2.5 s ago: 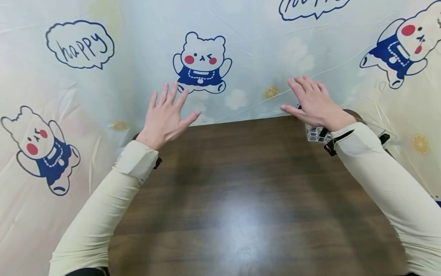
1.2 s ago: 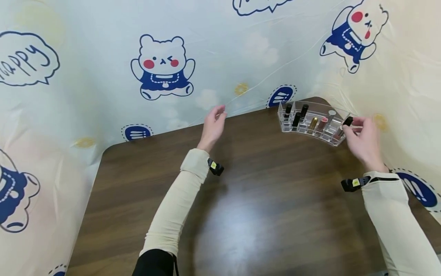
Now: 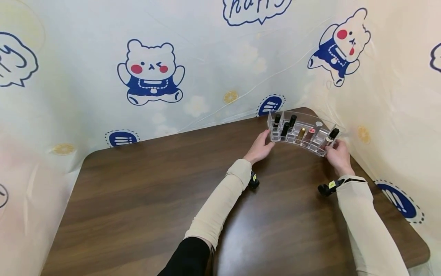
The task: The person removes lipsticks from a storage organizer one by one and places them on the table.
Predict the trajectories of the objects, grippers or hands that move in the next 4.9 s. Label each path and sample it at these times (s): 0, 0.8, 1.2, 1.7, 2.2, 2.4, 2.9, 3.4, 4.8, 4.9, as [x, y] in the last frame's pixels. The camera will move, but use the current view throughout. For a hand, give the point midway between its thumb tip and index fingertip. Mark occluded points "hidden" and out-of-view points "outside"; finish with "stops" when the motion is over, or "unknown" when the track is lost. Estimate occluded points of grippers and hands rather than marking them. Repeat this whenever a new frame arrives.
clear acrylic lipstick organizer: [302, 133] [302, 132] [301, 132] [301, 132] [298, 133] [296, 133] [288, 138] [277, 142] [249, 151] [246, 151]
black lipstick: [333, 135] [333, 134] [333, 134] [332, 134] [331, 134] [328, 134] [319, 137] [309, 139] [279, 145] [275, 146]
silver-capped lipstick: [327, 143] [327, 142] [326, 142] [326, 142] [323, 142] [321, 143] [314, 146] [304, 149] [276, 156] [272, 156]
left hand: [265, 135] [269, 137] [269, 138] [268, 139] [266, 141] [264, 140] [249, 135] [236, 133] [207, 146] [205, 147]
right hand: [322, 143] [325, 143] [325, 145] [324, 145] [322, 146] [319, 146] [312, 148] [303, 151] [276, 152] [274, 152]

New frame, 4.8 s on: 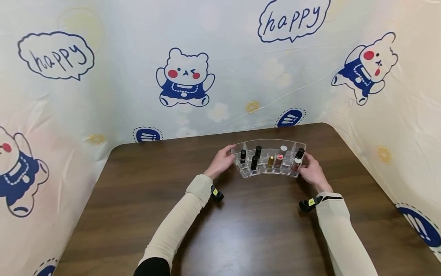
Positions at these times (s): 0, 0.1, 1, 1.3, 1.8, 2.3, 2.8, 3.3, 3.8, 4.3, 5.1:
clear acrylic lipstick organizer: [269, 158] [267, 158] [247, 160] [243, 161] [234, 163] [229, 164] [221, 164] stops
black lipstick: [300, 155] [296, 156] [275, 155] [271, 156] [262, 159] [256, 159] [248, 159] stops
silver-capped lipstick: [296, 165] [293, 165] [273, 166] [269, 167] [259, 169] [253, 170] [245, 170] stops
left hand: [229, 150] [226, 150] [206, 155] [202, 157] [193, 159] [188, 160] [180, 162] [180, 162] [178, 162] [175, 158] [185, 163]
right hand: [295, 161] [292, 161] [272, 162] [268, 163] [258, 166] [253, 166] [246, 166] [245, 166] [245, 165] [246, 165] [245, 156]

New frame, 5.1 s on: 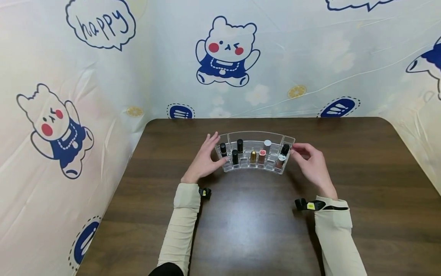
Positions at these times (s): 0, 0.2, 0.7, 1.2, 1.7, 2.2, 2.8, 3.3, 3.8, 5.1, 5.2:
black lipstick: [285, 150] [285, 150] [285, 149] [284, 149] [284, 149] [285, 149] [285, 149] [285, 148] [287, 147] [293, 142] [293, 142]
right hand: [285, 149] [282, 145] [281, 147] [279, 148] [279, 148] [279, 149] [280, 148] [280, 147] [282, 144] [289, 136] [290, 136]

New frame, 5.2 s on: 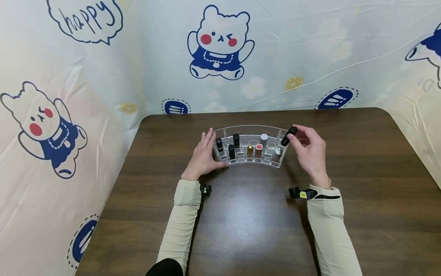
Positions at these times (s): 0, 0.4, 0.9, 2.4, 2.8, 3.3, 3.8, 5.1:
black lipstick: [289, 136] [291, 136] [296, 135] [304, 139] [303, 141] stops
right hand: [286, 130] [288, 130] [293, 129] [301, 132] stops

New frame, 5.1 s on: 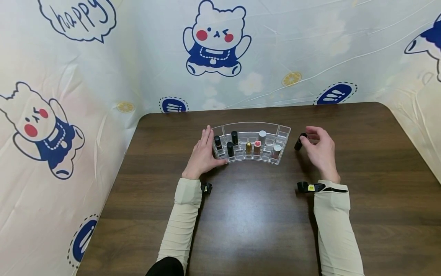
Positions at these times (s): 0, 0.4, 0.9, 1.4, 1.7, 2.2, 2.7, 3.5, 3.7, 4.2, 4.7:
right hand: [299, 132] [307, 128] [309, 131] [278, 144] [276, 146] [271, 149] [270, 149] [270, 150] [270, 150] stops

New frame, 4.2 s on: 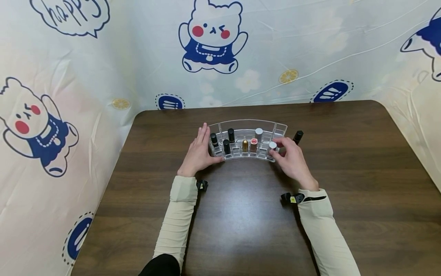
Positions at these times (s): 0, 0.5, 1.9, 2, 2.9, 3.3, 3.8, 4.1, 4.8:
silver-capped lipstick: [272, 148] [274, 146] [281, 142] [282, 142] [297, 139] [300, 139] [304, 139] [308, 139] [317, 139]
right hand: [265, 147] [267, 144] [276, 139] [277, 139] [291, 135] [295, 135] [300, 135] [303, 134] [312, 134]

